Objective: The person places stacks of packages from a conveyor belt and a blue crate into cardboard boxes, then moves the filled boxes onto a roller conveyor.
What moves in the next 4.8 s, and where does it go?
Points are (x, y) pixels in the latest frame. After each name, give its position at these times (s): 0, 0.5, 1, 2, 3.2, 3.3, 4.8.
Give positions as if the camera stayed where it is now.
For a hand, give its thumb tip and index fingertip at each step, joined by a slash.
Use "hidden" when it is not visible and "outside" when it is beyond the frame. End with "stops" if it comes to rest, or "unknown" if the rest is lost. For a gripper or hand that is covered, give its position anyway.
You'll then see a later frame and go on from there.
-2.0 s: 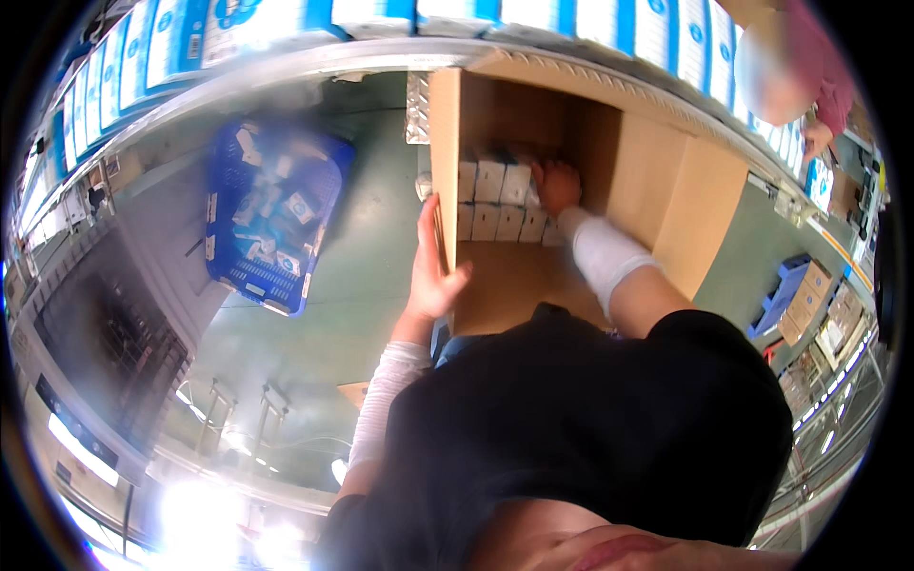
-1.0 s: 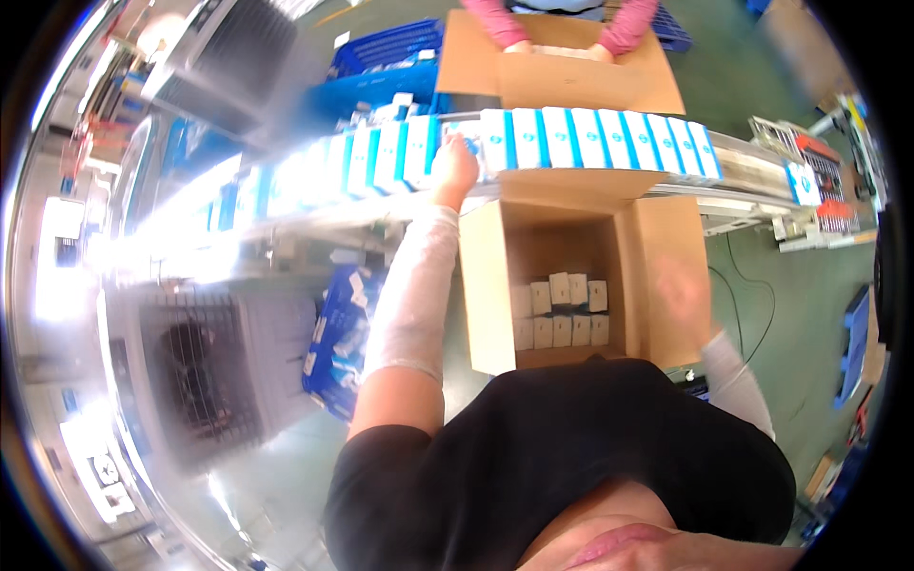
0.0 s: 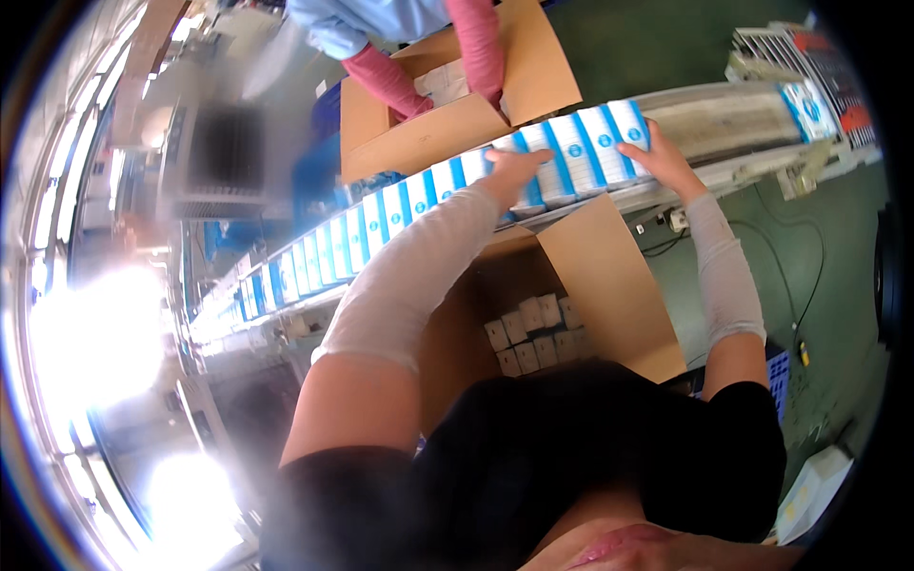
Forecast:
stack of blue-and-white tissue packs: (578, 153) (465, 177) (537, 162) (485, 297) (536, 288) (536, 288) (473, 321)
left hand: (561, 153)/(501, 160) (387, 179)/(405, 183) (430, 152)/(465, 169) (413, 302)/(449, 294) (534, 290)/(515, 265) (534, 288)/(515, 264) (288, 260)/(278, 269)
right hand: (630, 142)/(641, 124) (556, 151)/(554, 122) (622, 146)/(604, 142) (547, 303)/(560, 272) (534, 290)/(539, 257) (534, 288)/(539, 255) (352, 240)/(370, 219)

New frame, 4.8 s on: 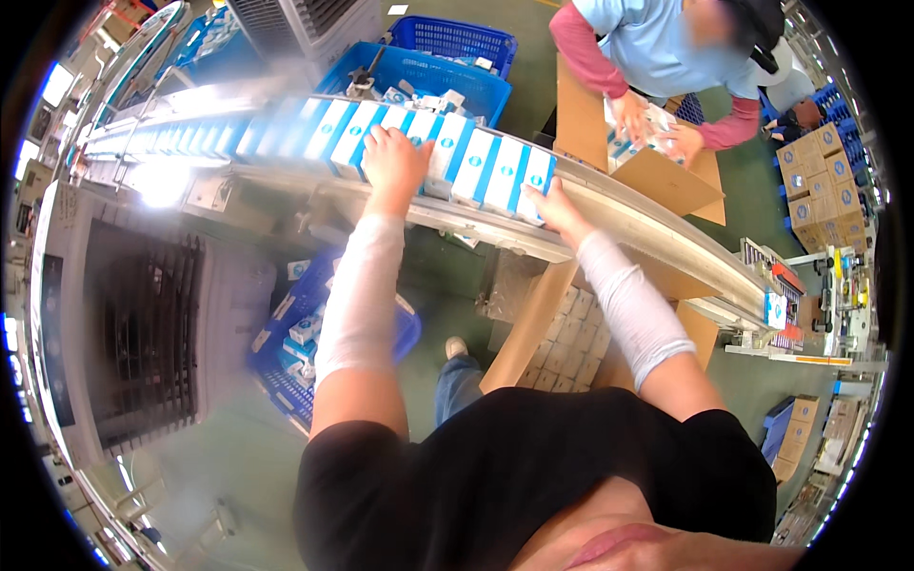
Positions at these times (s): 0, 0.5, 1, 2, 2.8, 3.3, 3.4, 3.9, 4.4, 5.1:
stack of blue-and-white tissue packs: (478, 164) (543, 175) (420, 134) (625, 379) (565, 377) (557, 376) stops
stack of blue-and-white tissue packs: hidden hidden hidden hidden hidden (431, 162) (431, 162) (443, 157) (449, 167) (357, 124)
left hand: (425, 143)/(391, 139) (531, 164)/(479, 127) (354, 81)/(355, 101) (563, 344)/(572, 342) (527, 403)/(545, 383) (431, 247)/(429, 223) (358, 172)/(354, 150) (332, 128)/(317, 127) (418, 160)/(373, 141) (275, 100)/(276, 94)
right hand: (523, 187)/(540, 183) (572, 195)/(588, 187) (493, 144)/(503, 123) (674, 407)/(657, 395) (569, 368)/(573, 345) (573, 351)/(570, 327) (575, 301)/(570, 275) (515, 185)/(542, 149) (501, 190)/(519, 177) (423, 132)/(440, 106)

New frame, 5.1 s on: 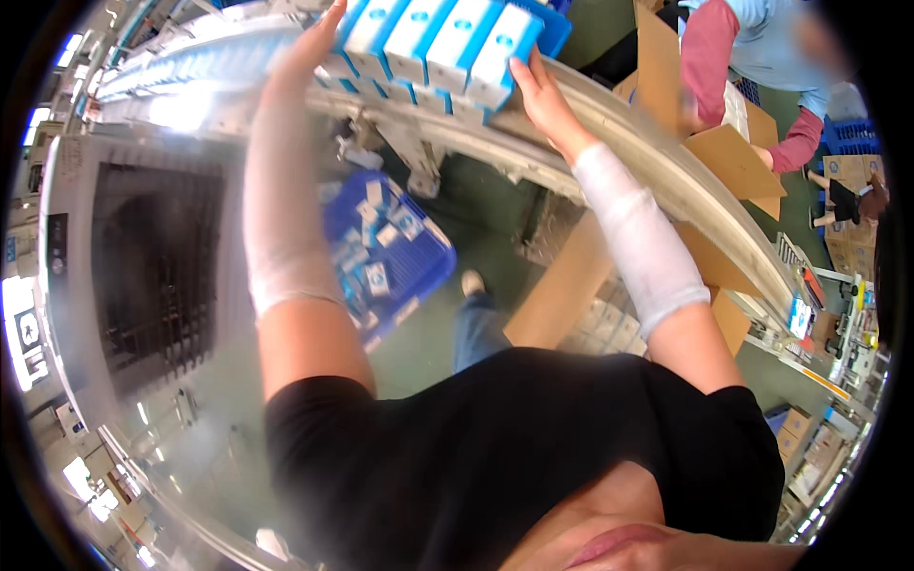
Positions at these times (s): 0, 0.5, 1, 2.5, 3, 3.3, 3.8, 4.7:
stack of blue-and-white tissue packs: (431, 43) (489, 79) (699, 296) (662, 300) (658, 299) (638, 296) stops
stack of blue-and-white tissue packs: hidden hidden hidden hidden hidden hidden (376, 55) (456, 67)
left hand: (336, 8)/(334, 5) (407, 44)/(413, 23) (537, 209)/(561, 193) (620, 288)/(622, 254) (629, 318)/(655, 291) (535, 336)/(534, 303) (533, 320)/(516, 285) (459, 31)/(462, 20)
right hand: (519, 60)/(533, 38) (594, 97)/(555, 96) (743, 337)/(727, 300) (626, 303)/(656, 282) (627, 297)/(658, 281) (638, 296)/(665, 277) (628, 297)/(657, 273) (640, 294)/(642, 276)

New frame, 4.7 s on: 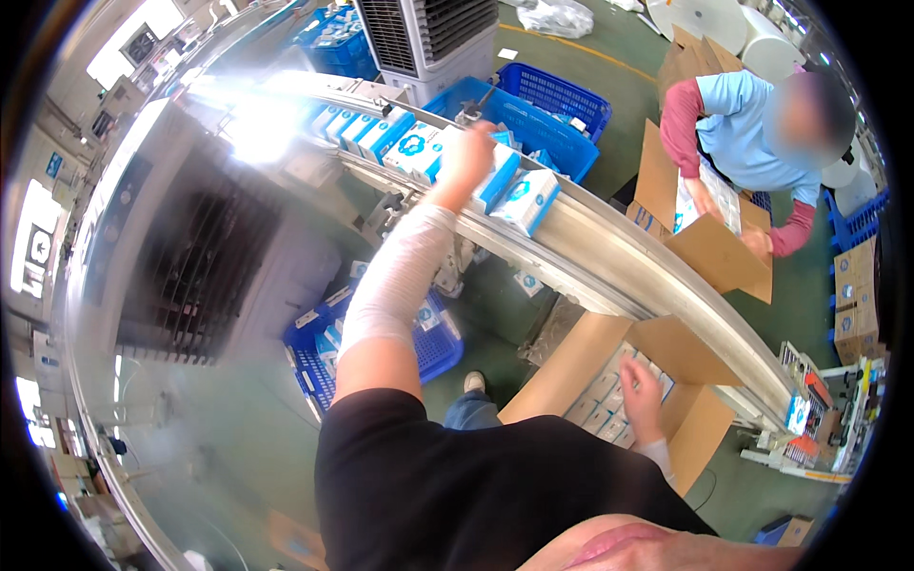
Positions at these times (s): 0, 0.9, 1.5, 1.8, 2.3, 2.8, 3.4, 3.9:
stack of blue-and-white tissue packs: (483, 171) (544, 202) (525, 192) (540, 200) (478, 134) (475, 166) (616, 274) (576, 424)
left hand: (488, 143)/(491, 134) (504, 189)/(479, 181) (483, 173)/(468, 161) (522, 193)/(484, 162) (420, 96)/(402, 92) (399, 126)/(419, 132) (488, 175)/(523, 174) (552, 368)/(549, 357)
right hand: (623, 374)/(626, 359) (582, 231)/(610, 208) (576, 226)/(595, 213) (579, 224)/(599, 220) (558, 164)/(560, 148) (555, 198)/(546, 197) (712, 350)/(714, 321) (633, 441)/(647, 425)

